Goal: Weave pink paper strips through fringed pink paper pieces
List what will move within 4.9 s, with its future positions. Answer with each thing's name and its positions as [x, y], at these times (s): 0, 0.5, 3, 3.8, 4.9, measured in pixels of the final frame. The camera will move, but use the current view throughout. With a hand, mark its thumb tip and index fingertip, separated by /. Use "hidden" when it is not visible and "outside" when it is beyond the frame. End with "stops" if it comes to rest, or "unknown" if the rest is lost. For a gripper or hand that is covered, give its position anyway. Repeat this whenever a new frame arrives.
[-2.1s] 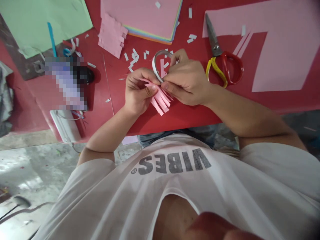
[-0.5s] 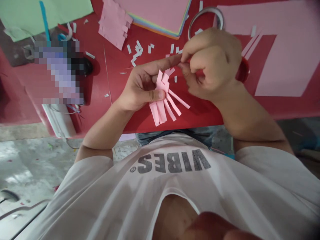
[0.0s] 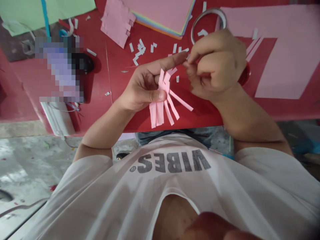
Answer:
fringed pink paper weaving: hidden hidden [171, 97] [147, 97] [169, 83]
right hand: [185, 72]/[188, 70] [186, 69]/[183, 60] [184, 66]/[176, 32] [181, 55]/[181, 45] [184, 69]/[183, 54]

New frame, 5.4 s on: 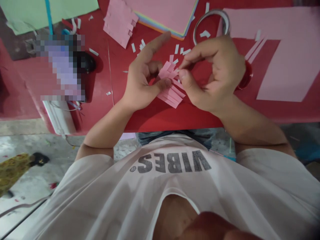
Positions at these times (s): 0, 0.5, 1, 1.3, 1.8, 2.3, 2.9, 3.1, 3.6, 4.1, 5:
fringed pink paper weaving: [170, 83] [169, 83] [170, 83] [170, 84] [170, 85] [171, 86] [171, 87] [171, 87] [172, 87] [171, 86] [172, 57]
right hand: [188, 76]/[184, 64] [181, 78]/[183, 62] [177, 80]/[180, 63] [172, 84]/[177, 66] [178, 79]/[176, 78] [178, 80]/[178, 85] [177, 83]/[179, 86] [177, 82]/[178, 83] [173, 86]/[175, 82] [172, 81]/[181, 83] [169, 68]/[175, 70]

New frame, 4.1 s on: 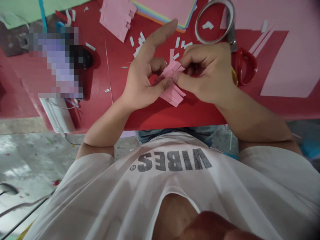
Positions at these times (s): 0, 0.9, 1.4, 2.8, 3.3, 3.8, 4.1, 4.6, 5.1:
fringed pink paper weaving: [171, 81] [173, 50] [174, 52] [171, 47] [169, 37] [167, 39] [169, 42] [169, 44] [168, 47]
left hand: [174, 82]/[181, 25] [168, 65]/[161, 30] [171, 59]/[163, 33] [158, 53]/[156, 27] [156, 40]/[153, 17] [163, 49]/[156, 16] [163, 51]/[158, 22] [160, 52]/[154, 16] [153, 48]/[156, 25]
right hand: [173, 76]/[183, 79] [169, 63]/[176, 65] [169, 61]/[179, 69] [171, 168]/[169, 170] [175, 59]/[184, 34] [163, 40]/[165, 47] [165, 42]/[165, 50] [162, 48]/[167, 55] [160, 55]/[168, 59]

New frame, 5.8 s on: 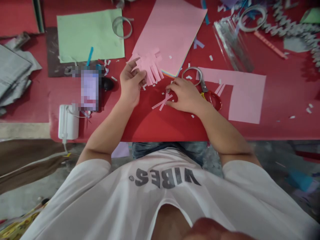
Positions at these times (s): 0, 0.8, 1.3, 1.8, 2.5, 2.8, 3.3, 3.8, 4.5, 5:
fringed pink paper weaving: [150, 67] [152, 69] [155, 71] [156, 73] [155, 76] [157, 77] [164, 82] [163, 81] [160, 79] [163, 80]
thin pink paper strip: hidden hidden hidden hidden [161, 105] [159, 100] [163, 92] [164, 90] [162, 93] [163, 96]
left hand: [143, 71]/[139, 58] [146, 75]/[144, 60] [147, 77]/[147, 63] [151, 77]/[148, 67] [153, 76]/[149, 68] [153, 77]/[150, 68] [158, 83]/[156, 76] [157, 83]/[156, 78] [153, 79]/[153, 75] [155, 82]/[156, 76]
right hand: [167, 103]/[167, 91] [172, 93]/[172, 85] [167, 101]/[169, 99] [169, 100]/[167, 96] [165, 98]/[163, 97] [166, 95]/[166, 94] [169, 92]/[169, 88] [173, 91]/[173, 91] [167, 90]/[173, 79] [168, 91]/[173, 91]

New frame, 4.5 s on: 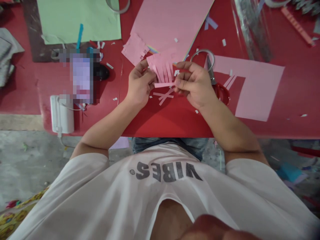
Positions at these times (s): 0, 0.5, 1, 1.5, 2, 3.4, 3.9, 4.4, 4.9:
thin pink paper strip: [165, 85] [166, 88] [174, 92] [171, 85] [173, 81] [172, 84] [172, 84] [172, 84] [166, 88]
left hand: [154, 67]/[154, 62] [157, 71]/[158, 63] [164, 77]/[160, 70] [161, 72]/[156, 64] [156, 65]/[152, 61] [166, 80]/[160, 62] [165, 79]/[158, 67] [163, 79]/[156, 66] [165, 79]/[158, 68]
right hand: [171, 81]/[178, 68] [171, 82]/[177, 82] [178, 85]/[179, 69] [178, 79]/[179, 70] [180, 80]/[182, 79] [171, 82]/[183, 67] [172, 80]/[188, 69] [173, 79]/[184, 71] [170, 81]/[175, 80]

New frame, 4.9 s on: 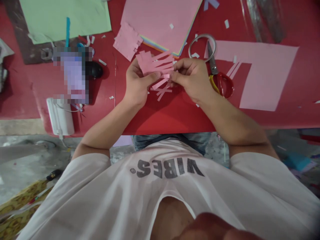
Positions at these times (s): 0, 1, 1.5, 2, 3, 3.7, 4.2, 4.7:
thin pink paper strip: [162, 82] [162, 85] [164, 81] [164, 77] [165, 79] [169, 75] [169, 74] [174, 70]
left hand: [160, 72]/[152, 60] [160, 69]/[156, 68] [160, 68]/[154, 66] [160, 69]/[154, 64] [160, 67]/[153, 67] [163, 72]/[159, 70] [166, 74]/[158, 71] [166, 74]/[159, 70]
right hand: [166, 73]/[172, 73] [164, 72]/[172, 76] [165, 75]/[177, 64] [170, 68]/[176, 61] [173, 72]/[176, 63] [175, 69]/[176, 56] [176, 72]/[175, 52] [180, 57]/[185, 39]

